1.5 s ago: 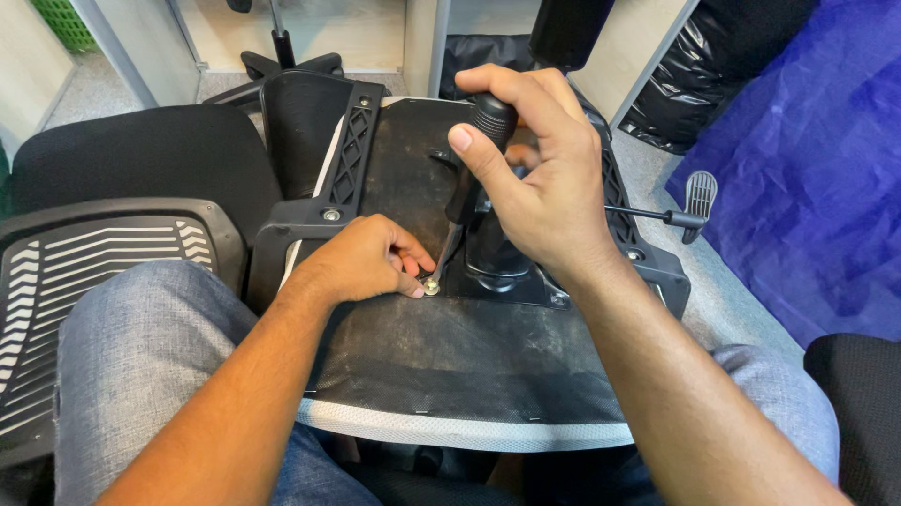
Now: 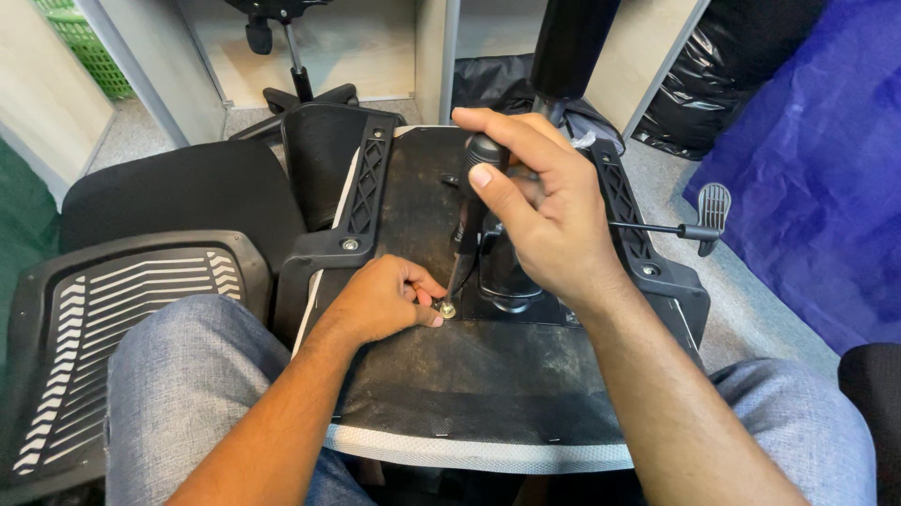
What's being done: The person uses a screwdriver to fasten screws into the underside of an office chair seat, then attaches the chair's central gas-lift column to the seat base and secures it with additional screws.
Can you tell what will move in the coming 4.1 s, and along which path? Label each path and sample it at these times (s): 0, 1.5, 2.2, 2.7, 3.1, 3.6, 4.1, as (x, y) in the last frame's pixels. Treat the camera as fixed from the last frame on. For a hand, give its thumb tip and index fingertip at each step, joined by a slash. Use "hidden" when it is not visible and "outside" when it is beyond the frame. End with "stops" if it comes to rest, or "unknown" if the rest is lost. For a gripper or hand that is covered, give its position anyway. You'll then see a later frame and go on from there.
right hand: (472, 171)/(457, 113) (457, 170)/(443, 113) (459, 181)/(445, 121) (458, 182)/(447, 114) (472, 193)/(469, 109) (463, 196)/(449, 107) (463, 177)/(448, 106)

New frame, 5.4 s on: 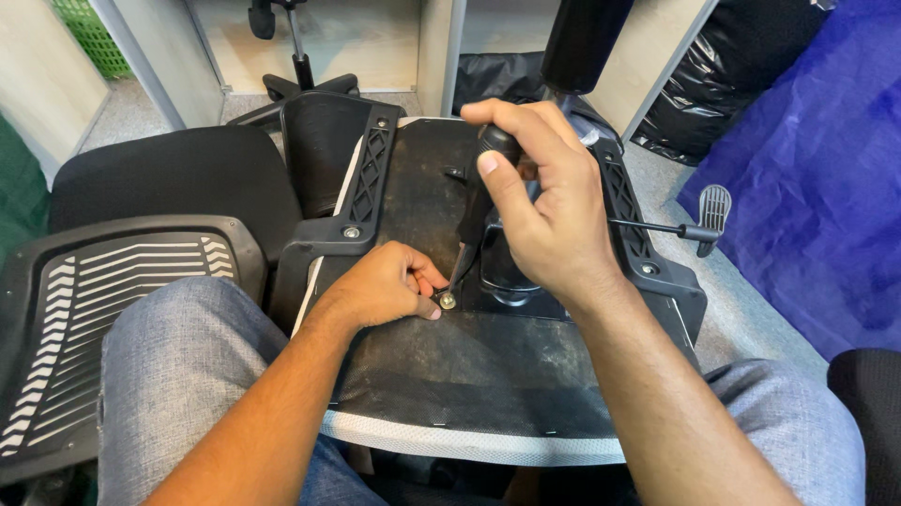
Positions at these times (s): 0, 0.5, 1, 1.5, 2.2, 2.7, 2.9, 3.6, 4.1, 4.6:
right hand: (485, 158)/(471, 109) (497, 162)/(473, 118) (501, 159)/(480, 118) (495, 166)/(476, 122) (464, 167)/(448, 111) (462, 156)/(442, 105) (453, 160)/(454, 128) (463, 148)/(469, 125) (464, 158)/(470, 131) (462, 152)/(448, 111)

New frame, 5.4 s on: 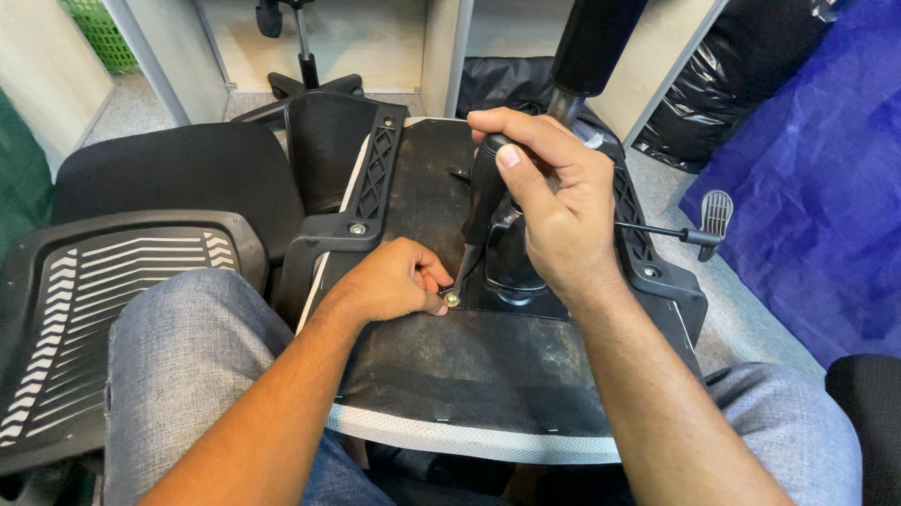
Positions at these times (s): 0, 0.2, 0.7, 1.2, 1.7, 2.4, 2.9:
right hand: (500, 152)/(476, 118) (473, 161)/(481, 121) (477, 165)/(482, 119) (495, 163)/(482, 108) (461, 170)/(469, 129) (501, 159)/(484, 120) (479, 158)/(488, 121)

